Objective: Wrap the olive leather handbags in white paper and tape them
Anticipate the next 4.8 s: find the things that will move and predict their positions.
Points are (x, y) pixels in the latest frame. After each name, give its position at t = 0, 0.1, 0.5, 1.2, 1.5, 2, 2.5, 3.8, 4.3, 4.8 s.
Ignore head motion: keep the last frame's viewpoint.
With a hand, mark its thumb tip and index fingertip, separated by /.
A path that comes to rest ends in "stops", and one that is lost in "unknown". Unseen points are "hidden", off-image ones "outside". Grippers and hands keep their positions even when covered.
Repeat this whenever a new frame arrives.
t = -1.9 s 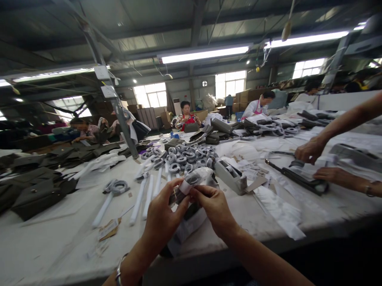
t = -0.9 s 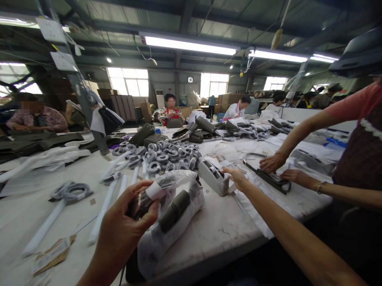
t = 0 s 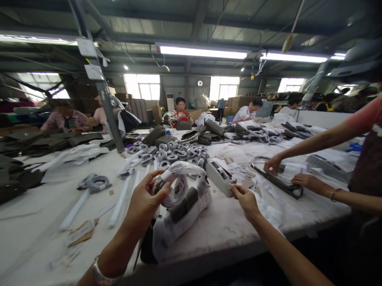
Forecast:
olive leather handbag: (176, 211) (176, 210) (176, 215) (178, 215) (175, 216) (179, 216) (180, 217) (176, 220) (172, 220) (173, 223)
piece of clear tape: (230, 185) (216, 185) (175, 186) hidden hidden hidden hidden hidden hidden hidden
left hand: (172, 182)/(165, 171) (173, 182)/(166, 171) (177, 189)/(170, 176) (174, 195)/(168, 180) (174, 192)/(167, 178) (177, 195)/(170, 181) (177, 200)/(172, 184) (179, 199)/(173, 183) (178, 197)/(170, 181) (182, 200)/(173, 183)
right hand: (230, 184)/(230, 186) (220, 185)/(218, 184) (177, 186)/(176, 190) (184, 195)/(189, 184) (189, 198)/(193, 191) (182, 193)/(190, 191) (179, 193)/(187, 198) (184, 195)/(188, 193) (188, 199)/(183, 193) (187, 199)/(182, 192)

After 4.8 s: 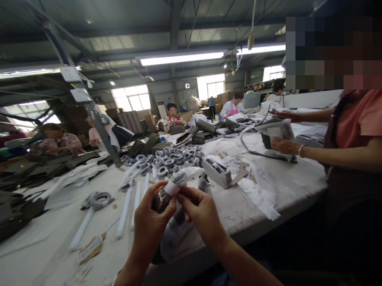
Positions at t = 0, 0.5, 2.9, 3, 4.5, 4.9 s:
paper hang tag with string: (90, 249) (90, 249) (93, 250) (89, 248) (163, 200) (178, 199)
left hand: (174, 197)/(166, 184) (175, 200)/(167, 186) (93, 245)/(91, 241) (91, 237)/(89, 235) (162, 170)/(163, 166) (174, 176)/(174, 169)

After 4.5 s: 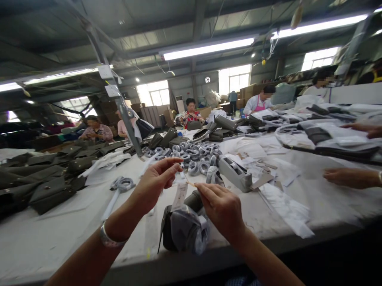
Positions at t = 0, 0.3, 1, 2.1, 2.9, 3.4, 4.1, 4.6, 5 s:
paper hang tag with string: (180, 195) (195, 196) (207, 214) (193, 213) (178, 230) (181, 208) (177, 202) (175, 202) (180, 205)
left hand: (181, 166)/(183, 161) (193, 173)/(193, 165) (202, 182)/(203, 174) (185, 200)/(190, 193) (174, 194)/(177, 183) (174, 195)/(176, 184) (173, 193)/(176, 181) (181, 198)/(184, 184) (179, 199)/(181, 181)
right hand: (205, 191)/(195, 184) (207, 198)/(198, 188) (204, 198)/(200, 194) (188, 207)/(187, 217) (184, 223)/(173, 219) (183, 210)/(179, 208) (181, 201)/(181, 208) (176, 205)/(172, 210) (183, 199)/(177, 196)

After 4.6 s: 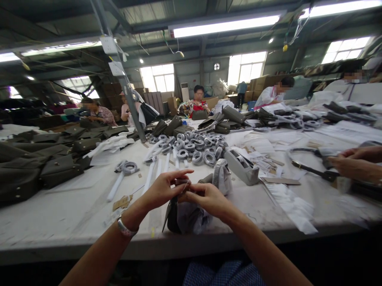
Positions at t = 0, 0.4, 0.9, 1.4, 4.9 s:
olive leather handbag: (191, 208) (191, 208) (191, 208) (193, 201) (205, 123)
left hand: (190, 186)/(193, 172) (188, 186)/(190, 168) (188, 181)/(185, 168) (182, 184)/(184, 179) (191, 164)/(197, 163)
right hand: (185, 192)/(180, 196) (193, 186)/(186, 183) (194, 190)/(189, 190) (188, 194)/(187, 186) (212, 64)/(207, 69)

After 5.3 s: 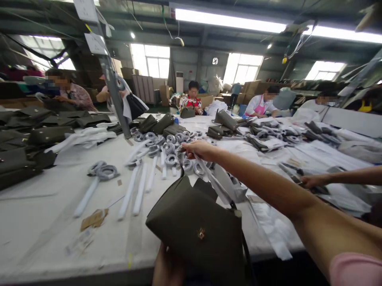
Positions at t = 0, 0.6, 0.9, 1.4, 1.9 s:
olive leather handbag: (200, 226) (189, 220) (187, 218) (193, 216) (193, 216)
left hand: (170, 232)/(183, 230) (162, 229)/(158, 213) (166, 243)/(165, 227) (190, 248)/(194, 225) (186, 248)/(196, 222)
right hand: (182, 145)/(183, 153) (225, 260)/(220, 224) (215, 233)/(208, 213) (194, 215)/(198, 220) (214, 243)/(197, 218)

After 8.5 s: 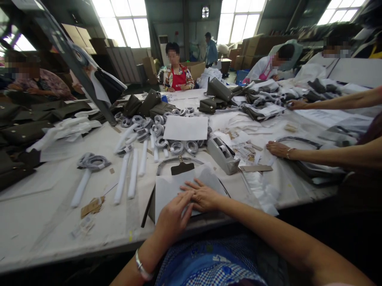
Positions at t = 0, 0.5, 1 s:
left hand: (190, 208)/(192, 195) (184, 202)/(186, 190) (185, 203)/(186, 191)
right hand: (188, 208)/(179, 194) (191, 201)/(187, 197) (192, 201)/(187, 200)

